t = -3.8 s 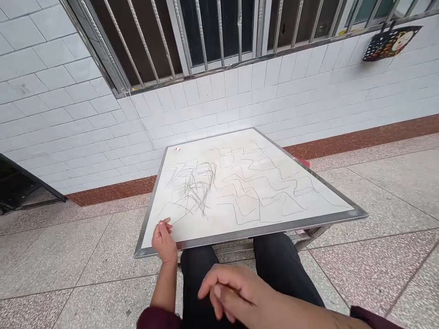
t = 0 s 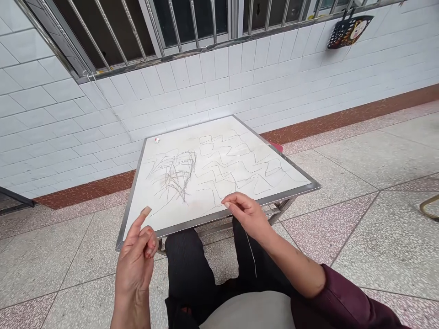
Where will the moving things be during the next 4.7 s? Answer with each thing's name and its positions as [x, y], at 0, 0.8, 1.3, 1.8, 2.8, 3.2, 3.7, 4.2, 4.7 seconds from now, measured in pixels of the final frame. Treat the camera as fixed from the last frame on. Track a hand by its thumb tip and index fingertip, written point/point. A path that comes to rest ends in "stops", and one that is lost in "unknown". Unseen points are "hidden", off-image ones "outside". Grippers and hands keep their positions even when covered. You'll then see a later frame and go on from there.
thin metal wire: [226, 205] [196, 226] [187, 226] [189, 227] [193, 237] [194, 237] [195, 238] [203, 239] [202, 237]
left hand: [162, 227]/[158, 208] [178, 222]/[181, 210] [169, 221]/[175, 212] [168, 220]/[173, 213] [190, 226]/[186, 217] [192, 229]/[187, 218] [195, 231]/[191, 220] [203, 232]/[200, 222] [202, 232]/[199, 220]
right hand: [222, 206]/[220, 208] [200, 236]/[203, 227] [197, 245]/[198, 233] [195, 238]/[194, 228] [195, 243]/[196, 245] [199, 242]/[200, 252] [199, 245]/[199, 254] [207, 243]/[206, 251] [210, 237]/[205, 249]

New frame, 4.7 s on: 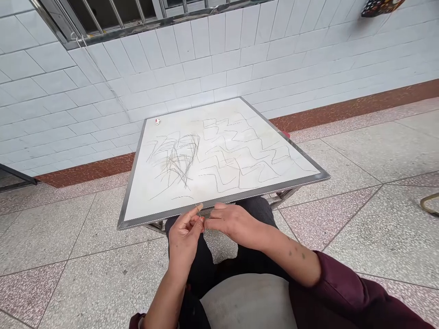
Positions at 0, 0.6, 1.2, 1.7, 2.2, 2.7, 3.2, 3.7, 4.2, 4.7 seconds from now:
thin metal wire: [204, 223] [206, 219] [206, 214] [209, 215] [209, 211] [209, 217] [203, 209] [205, 209] [203, 210] [200, 214]
left hand: [204, 218]/[201, 206] [206, 217]/[202, 203] [202, 215]/[196, 200] [209, 218]/[200, 202] [205, 221]/[203, 206] [213, 224]/[217, 222] [198, 215]/[202, 201] [203, 216]/[203, 199] [202, 216]/[199, 198] [197, 213]/[189, 195]
right hand: [212, 223]/[206, 234] [210, 216]/[213, 222] [211, 206]/[209, 209] [213, 207]/[211, 210] [216, 202]/[213, 196] [206, 209]/[201, 208] [210, 210]/[204, 213] [211, 211]/[209, 217] [208, 211]/[207, 212] [204, 215]/[204, 212]

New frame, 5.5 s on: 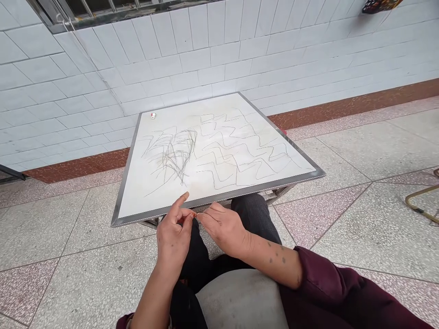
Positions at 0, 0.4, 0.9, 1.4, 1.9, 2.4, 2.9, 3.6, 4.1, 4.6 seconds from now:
thin metal wire: [195, 215] [193, 214] [193, 213] [191, 208] [203, 209] [186, 226] [194, 221] [193, 223] [203, 205] [201, 202]
left hand: [191, 213]/[187, 195] [190, 213]/[189, 196] [191, 208]/[185, 194] [185, 204]/[180, 189] [204, 211]/[199, 200] [174, 206]/[167, 199] [185, 205]/[179, 193] [192, 202]/[182, 191] [192, 199]/[191, 193] [199, 202]/[200, 190]
right hand: [203, 218]/[200, 224] [203, 220]/[200, 228] [198, 217]/[196, 219] [202, 212]/[200, 212] [205, 211]/[204, 211] [222, 203]/[219, 211] [197, 233]/[199, 224] [196, 224]/[201, 222] [205, 205]/[208, 206] [203, 196]/[203, 201]

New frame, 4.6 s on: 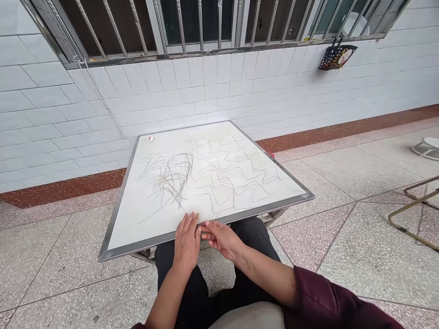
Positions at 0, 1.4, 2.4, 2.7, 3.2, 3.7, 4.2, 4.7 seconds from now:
thin metal wire: [201, 228] [208, 224] [196, 205] [202, 208] [210, 220] [206, 224] [202, 226] [211, 230]
left hand: [200, 228]/[200, 215] [205, 216]/[208, 205] [188, 219]/[189, 210] [189, 214]/[190, 205] [201, 225]/[205, 217] [196, 227]/[191, 216] [185, 228]/[178, 213] [214, 239]/[207, 222]
right hand: [204, 221]/[203, 227] [212, 224]/[213, 225] [201, 205]/[200, 201] [205, 211]/[202, 210] [213, 212]/[212, 217] [215, 223]/[212, 225] [212, 225]/[210, 228] [211, 223]/[210, 225]

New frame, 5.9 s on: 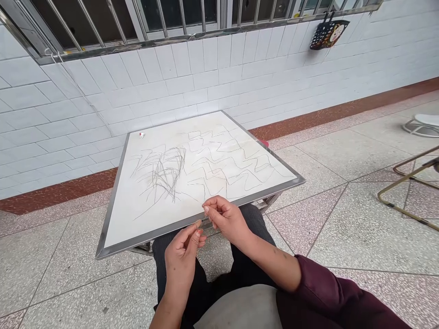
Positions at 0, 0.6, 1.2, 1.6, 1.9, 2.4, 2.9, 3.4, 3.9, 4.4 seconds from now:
thin metal wire: [204, 217] [207, 219] [201, 220] [203, 228] [202, 227] [198, 226] [197, 228] [210, 222] stops
left hand: [199, 232]/[199, 222] [206, 234]/[208, 225] [192, 222]/[189, 213] [189, 221]/[188, 217] [188, 221]/[186, 217] [186, 221]/[186, 216] [189, 221]/[188, 217] [210, 234]/[210, 226] [211, 236]/[212, 229] [209, 234]/[208, 226]
right hand: [205, 209]/[204, 210] [206, 207]/[204, 208] [204, 218]/[201, 219] [200, 219]/[198, 218] [201, 225]/[198, 218] [200, 221]/[199, 217] [199, 224]/[200, 218] [209, 213]/[208, 207] [209, 213]/[205, 208] [212, 208]/[202, 205]

